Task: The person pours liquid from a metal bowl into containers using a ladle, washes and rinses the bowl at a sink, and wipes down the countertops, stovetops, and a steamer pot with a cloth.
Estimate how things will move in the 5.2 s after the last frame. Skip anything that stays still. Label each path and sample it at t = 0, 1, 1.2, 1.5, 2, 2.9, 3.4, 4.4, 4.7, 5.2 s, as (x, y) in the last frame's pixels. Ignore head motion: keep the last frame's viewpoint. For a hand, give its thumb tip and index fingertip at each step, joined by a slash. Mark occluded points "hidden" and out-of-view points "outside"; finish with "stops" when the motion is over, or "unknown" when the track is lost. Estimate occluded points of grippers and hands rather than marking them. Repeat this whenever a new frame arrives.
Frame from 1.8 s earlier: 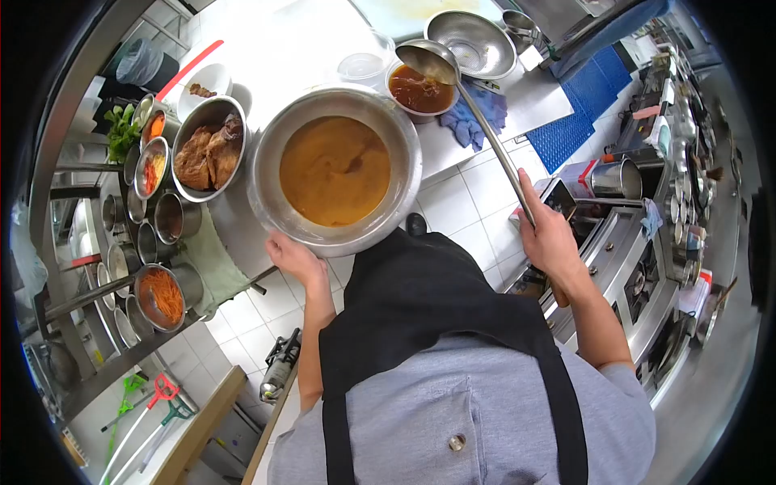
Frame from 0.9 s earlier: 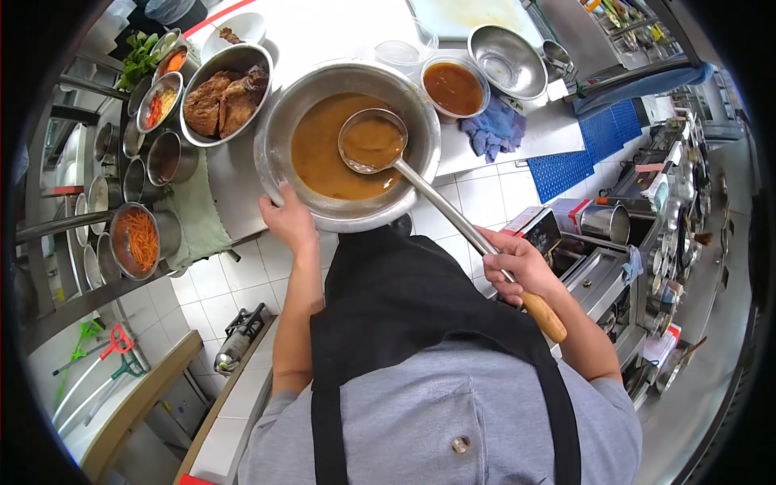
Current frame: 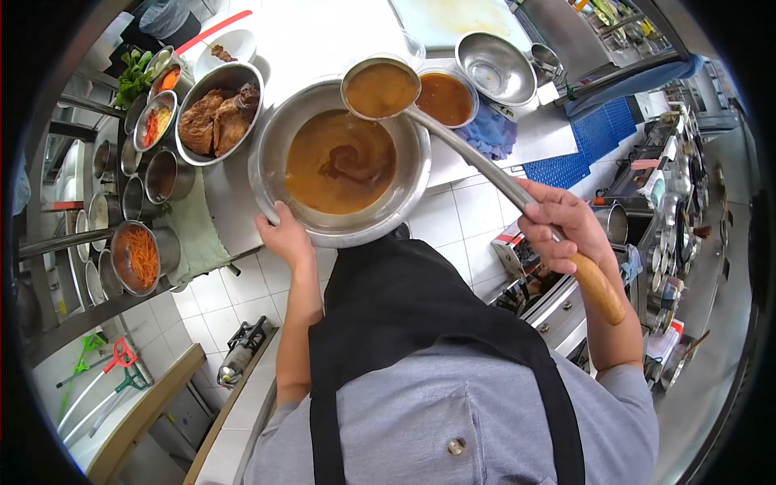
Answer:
large stainless steel mixing bowl: (341, 162) (338, 160) (339, 160) (339, 160) (336, 161) (337, 159) (338, 159) (336, 174) (317, 155) (286, 97)
long steel ladle with wooden handle: (480, 164) (463, 100) (463, 104) (463, 105) (440, 157) (447, 210) (473, 149) (474, 108) (473, 104) (479, 103)
left hand: (277, 201)/(276, 207) (278, 202)/(277, 211) (278, 202)/(276, 210) (278, 201)/(273, 210) (273, 199)/(272, 206) (274, 195)/(271, 201) (281, 194)/(273, 196) (269, 223)/(250, 210) (242, 208)/(223, 196) (210, 134)/(196, 120)
right hand: (533, 206)/(504, 182) (482, 123)/(467, 110) (481, 141)/(470, 112) (495, 162)/(488, 118) (489, 212)/(478, 169) (494, 249)/(472, 230) (524, 183)/(504, 172) (486, 136)/(472, 121) (489, 143)/(487, 110) (493, 145)/(493, 108)

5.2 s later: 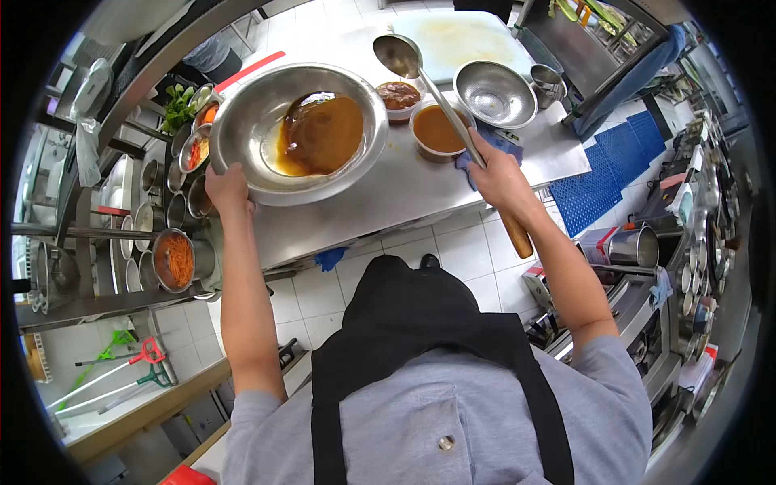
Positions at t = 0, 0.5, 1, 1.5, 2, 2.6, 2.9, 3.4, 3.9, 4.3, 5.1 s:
large stainless steel mixing bowl: (298, 133) (300, 96) (307, 79) (312, 73) (311, 65) (318, 53) (328, 47) (346, 32) (379, 31) (386, 33) (316, 78)
long steel ladle with wooden handle: (458, 126) (456, 127) (459, 125) (466, 128) (464, 128) (465, 131) (465, 136) (469, 136) (468, 139) (468, 140) (438, 111)
left hand: (237, 162)/(228, 150) (241, 110)/(230, 100) (248, 81)/(242, 74) (257, 65)/(251, 57) (260, 48)/(252, 41) (273, 29)/(258, 20) (283, 21)/(272, 7) (320, 4)/outside (369, 9)/outside (376, 12)/outside (265, 100)/(246, 98)
right hand: (474, 164)/(475, 130) (469, 168)/(472, 132) (470, 168)/(475, 132) (474, 170)/(481, 135) (474, 170)/(479, 134) (475, 175)/(480, 140) (476, 178)/(480, 143) (478, 180)/(484, 145) (476, 186)/(485, 148) (476, 187)/(484, 147) (460, 169)/(462, 126)

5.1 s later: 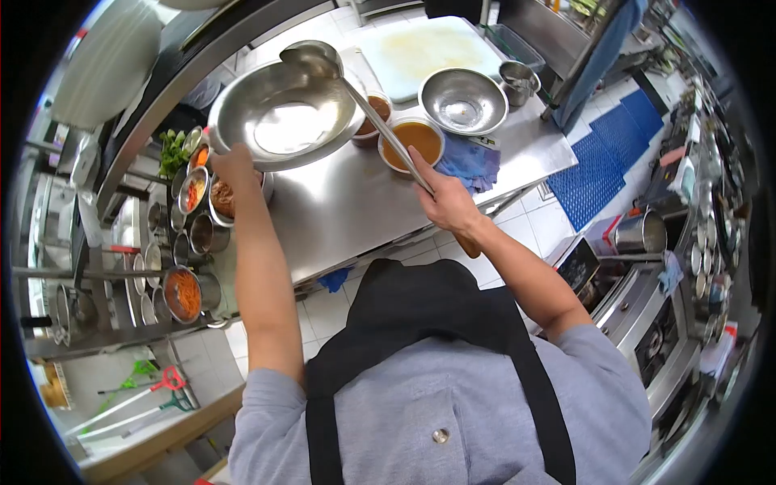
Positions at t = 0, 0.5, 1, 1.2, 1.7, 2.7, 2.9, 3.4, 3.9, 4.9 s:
large stainless steel mixing bowl: (286, 115) (288, 208) (295, 380) (278, 390) (214, 390) (120, 325) (128, 313) (133, 305) stops
long steel ladle with wooden handle: (388, 135) (334, 192) (279, 354) (254, 370) (190, 374) (112, 330) (112, 316) (111, 306) (110, 309) (128, 308)
left hand: (238, 147)/(223, 145) (268, 274)/(258, 273) (316, 416)/(310, 422) (294, 420)/(292, 428) (223, 412)/(228, 422) (116, 339)/(119, 345) (124, 326)/(129, 331) (113, 315)/(115, 319) (116, 317)/(118, 314) (119, 300)/(120, 298)
right hand: (419, 189)/(415, 145) (407, 238)/(381, 198) (336, 340)/(302, 335) (288, 363)/(259, 362) (199, 376)/(197, 369) (120, 349)/(119, 334) (118, 333)/(118, 319) (113, 317)/(115, 307) (109, 310)/(113, 309) (94, 296)/(95, 294)

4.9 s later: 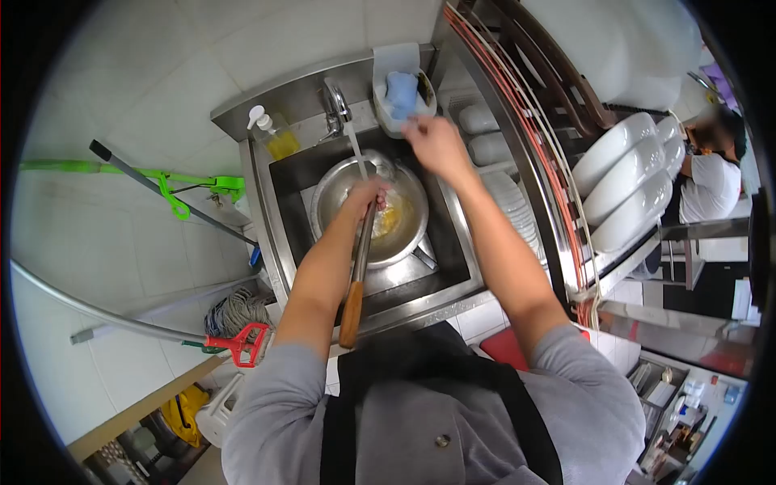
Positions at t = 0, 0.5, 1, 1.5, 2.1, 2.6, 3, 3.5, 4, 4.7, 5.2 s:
long steel ladle with wooden handle: (365, 239) (353, 257) (345, 286) (326, 307) (328, 306) (333, 303) (330, 307) (326, 307) (335, 300) (349, 262) (351, 286)
blue sponge with green scouring side: (401, 91) (378, 139) (351, 203) (342, 200) (326, 212) (379, 206) (339, 208) (353, 226) (357, 221) (399, 82) (399, 90)
left hand: (382, 180)/(388, 188) (373, 205)/(379, 212) (361, 227)/(369, 230) (351, 251)/(349, 265) (356, 243)/(352, 258) (353, 241)/(354, 251) (349, 245)/(344, 255) (345, 254)/(339, 261) (367, 258)/(354, 270) (372, 209)/(379, 213) (370, 235)/(370, 238)
right hand: (404, 128)/(410, 117) (389, 98)/(391, 91) (355, 211)/(346, 195) (340, 204)/(339, 199) (322, 212)/(318, 201) (386, 196)/(384, 191) (347, 213)/(340, 203) (359, 228)/(356, 220) (364, 221)/(350, 222) (397, 79)/(407, 84) (361, 210)/(363, 212)

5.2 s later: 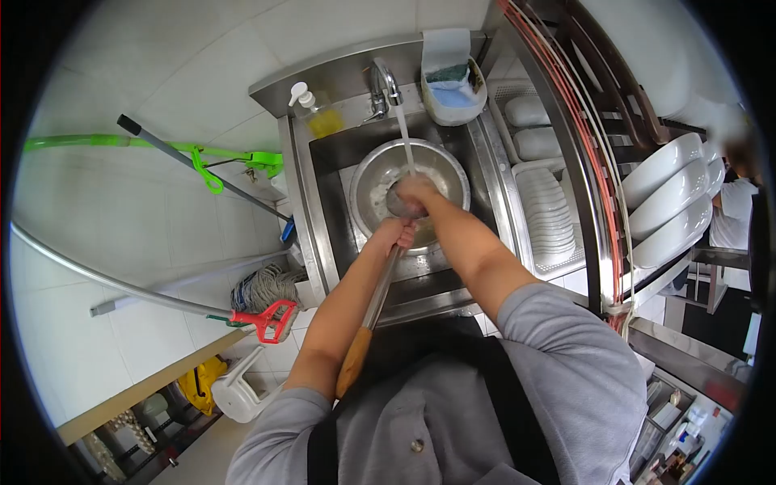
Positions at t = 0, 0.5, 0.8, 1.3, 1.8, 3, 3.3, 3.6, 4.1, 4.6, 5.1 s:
long steel ladle with wooden handle: (387, 272) (387, 243) (395, 221) (381, 244) (389, 241) (395, 209) (398, 204) (377, 242) (382, 266) (390, 273) (395, 242)
left hand: (410, 221)/(411, 225) (411, 194)/(412, 204) (424, 163)/(425, 172) (409, 206)/(406, 214) (416, 179)/(414, 191) (429, 172)/(414, 181) (419, 162)/(412, 155) (408, 194)/(394, 188) (403, 207)/(410, 221) (412, 206)/(422, 211) (407, 179)/(413, 183)
right hand: (402, 195)/(404, 197) (420, 158)/(414, 158) (461, 167)/(454, 170) (396, 168)/(395, 162) (402, 153)/(403, 143) (416, 155)/(411, 149) (464, 172)/(456, 171) (461, 181)/(454, 182) (397, 150)/(396, 147) (397, 173)/(401, 175) (404, 185)/(406, 190)

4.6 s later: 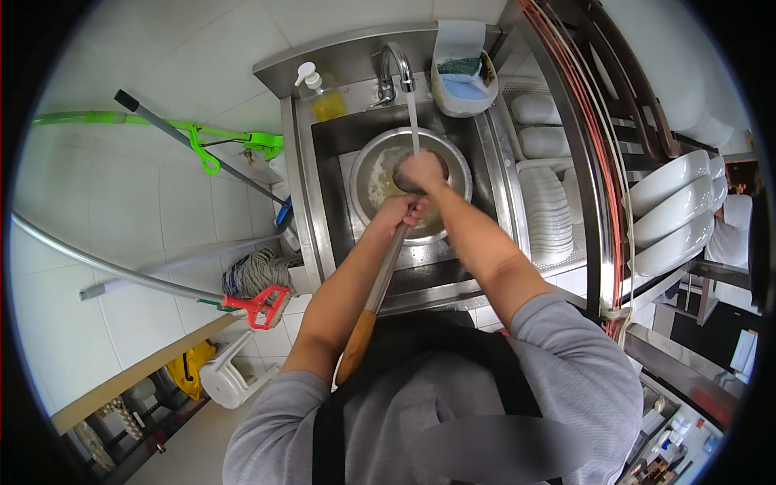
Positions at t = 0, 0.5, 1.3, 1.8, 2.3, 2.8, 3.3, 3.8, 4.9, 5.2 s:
large stainless steel mixing bowl: (410, 186) (410, 186) (410, 186) (410, 186) (407, 192) (402, 200) (375, 220) (375, 220) (410, 192) (408, 181)
long steel ladle with wooden handle: (388, 263) (394, 232) (387, 273) (368, 279) (263, 339) (339, 418) outside outside hidden hidden
left hand: (415, 196)/(424, 202) (410, 168)/(416, 173) (413, 212)/(420, 217) (389, 235)/(388, 226) (273, 342)/(243, 316) (347, 417)/(352, 418) outside/(316, 484) outside (382, 221)/(378, 226) (378, 199)/(373, 200)
right hand: (401, 161)/(404, 164) (407, 175)/(408, 179) (406, 173)/(411, 175) (423, 167)/(420, 174) (427, 197)/(424, 200) (429, 194)/(428, 201) (427, 206)/(432, 211) (405, 204)/(415, 215) (407, 155)/(400, 142) (460, 77)/(454, 69)

